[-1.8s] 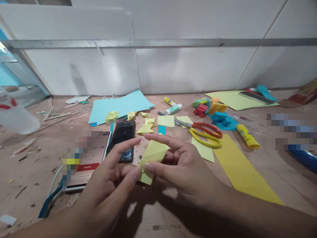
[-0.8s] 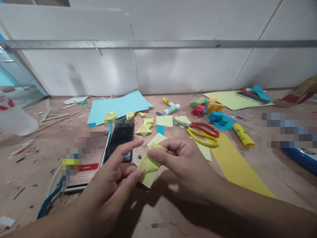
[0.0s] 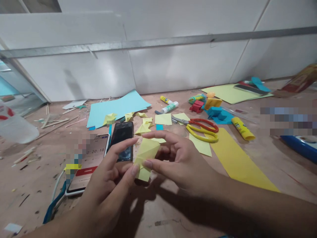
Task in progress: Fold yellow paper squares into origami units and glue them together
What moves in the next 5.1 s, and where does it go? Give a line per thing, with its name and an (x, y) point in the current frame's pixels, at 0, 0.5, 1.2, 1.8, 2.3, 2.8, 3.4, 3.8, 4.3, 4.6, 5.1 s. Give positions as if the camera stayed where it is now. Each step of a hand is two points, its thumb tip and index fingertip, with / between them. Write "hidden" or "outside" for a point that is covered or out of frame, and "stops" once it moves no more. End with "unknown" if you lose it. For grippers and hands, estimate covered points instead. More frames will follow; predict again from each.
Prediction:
folded yellow origami paper: (146, 158) (139, 172) (139, 192) (138, 182) (140, 179) (140, 178) (140, 177) (136, 172) (141, 169) (139, 171) (139, 173)
left hand: (140, 162)/(134, 140) (131, 167)/(134, 143) (130, 175)/(141, 164) (132, 166)/(137, 157) (133, 165)/(136, 155) (134, 163)/(136, 154) (134, 164)/(137, 155) (133, 160)/(136, 153) (140, 166)/(141, 153) (147, 169)/(142, 151) (142, 166)/(142, 149)
right hand: (142, 162)/(141, 138) (154, 148)/(147, 146) (162, 188)/(140, 185) (155, 191)/(135, 178) (157, 188)/(134, 177) (155, 184)/(135, 175) (157, 184)/(135, 175) (144, 182)/(141, 182) (141, 169)/(148, 162) (141, 169)/(148, 165) (141, 170)/(150, 168)

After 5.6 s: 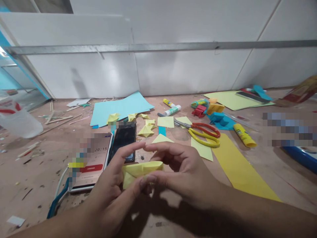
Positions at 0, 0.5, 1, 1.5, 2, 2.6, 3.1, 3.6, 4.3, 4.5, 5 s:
folded yellow origami paper: (141, 171) (143, 171) (140, 170) (138, 167) (138, 166) (142, 169) (143, 167) (140, 165) stops
left hand: (148, 172)/(142, 145) (147, 173)/(141, 144) (144, 169)/(141, 147) (141, 165)/(136, 143) (139, 167)/(139, 148) (134, 163)/(138, 168) (144, 166)/(134, 177) (143, 160)/(132, 164) (145, 163)/(139, 160) (146, 165)/(140, 160) (147, 166)/(141, 159)
right hand: (144, 174)/(144, 151) (146, 164)/(148, 154) (145, 167)/(150, 163) (147, 157)/(149, 160) (148, 160)/(148, 162) (147, 166)/(148, 163) (146, 167)/(149, 160) (146, 162)/(149, 149) (147, 162)/(148, 161) (148, 157)/(150, 162) (147, 161)/(147, 160)

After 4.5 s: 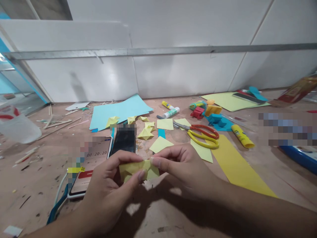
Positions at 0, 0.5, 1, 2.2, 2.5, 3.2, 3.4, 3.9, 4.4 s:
folded yellow origami paper: (139, 169) (140, 168) (142, 168) (148, 173) (142, 160) (143, 166) (143, 164) (148, 168) (142, 171)
left hand: (146, 169)/(140, 164) (147, 169)/(142, 163) (149, 169)/(143, 157) (142, 163)/(140, 144) (146, 162)/(143, 157) (147, 163)/(144, 178) (147, 164)/(143, 175) (139, 158)/(142, 155) (142, 166)/(143, 167)
right hand: (148, 161)/(151, 166) (147, 165)/(148, 163) (149, 156)/(154, 168) (147, 161)/(144, 154) (149, 158)/(158, 150) (146, 165)/(156, 170) (146, 164)/(156, 168) (158, 168)/(156, 173) (147, 174)/(149, 172)

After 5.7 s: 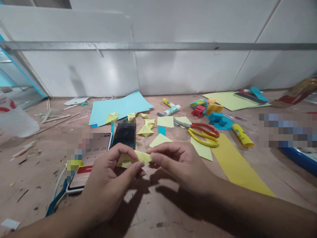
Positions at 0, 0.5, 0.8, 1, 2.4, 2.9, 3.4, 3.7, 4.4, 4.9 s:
folded yellow origami paper: (137, 159) (137, 163) (137, 163) (136, 163) (143, 169) (143, 169) (150, 187) (154, 170) (150, 158) (143, 168)
left hand: (144, 160)/(137, 162) (149, 164)/(140, 164) (151, 165)/(138, 164) (150, 165)/(136, 163) (148, 160)/(147, 160) (142, 160)/(142, 156) (145, 161)/(138, 167) (145, 159)/(139, 162) (149, 164)/(153, 172) (145, 160)/(150, 176)
right hand: (148, 156)/(146, 157) (146, 162)/(145, 157) (147, 165)/(145, 158) (147, 165)/(145, 158) (151, 150)/(148, 154) (144, 165)/(147, 170) (146, 168)/(149, 179) (151, 159)/(152, 169) (150, 158)/(161, 150) (151, 172)/(151, 171)

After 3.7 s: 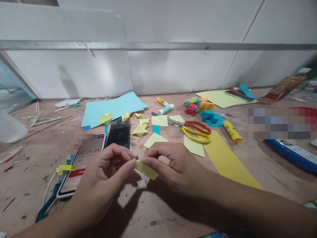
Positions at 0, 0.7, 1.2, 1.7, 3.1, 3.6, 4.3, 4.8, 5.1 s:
folded yellow origami paper: (146, 169) (142, 158) (135, 168) (135, 161) (137, 171) (136, 168) (136, 168) (134, 169) (139, 169)
left hand: (137, 159)/(132, 163) (141, 164)/(145, 171) (137, 160)/(142, 176) (140, 161)/(143, 172) (138, 163)/(139, 167) (136, 160)/(138, 166) (137, 159)/(137, 165) (136, 158)/(135, 166) (137, 159)/(136, 172)
right hand: (143, 158)/(144, 168) (141, 157)/(152, 149) (143, 171)/(142, 171) (138, 172)/(138, 166) (139, 164)/(140, 166) (139, 163)/(141, 164) (140, 159)/(143, 166) (140, 163)/(142, 166) (143, 155)/(146, 161)

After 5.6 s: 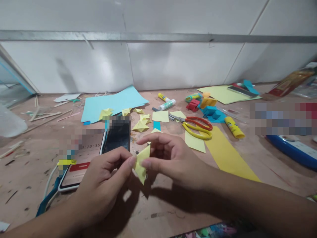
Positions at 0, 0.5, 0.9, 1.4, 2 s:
left hand: (137, 157)/(133, 174) (141, 162)/(141, 175) (141, 162)/(140, 176) (141, 158)/(140, 172) (141, 158)/(136, 162)
right hand: (139, 163)/(138, 146) (140, 158)/(143, 154) (141, 154)/(145, 162) (144, 144)/(154, 160) (152, 147)/(144, 140)

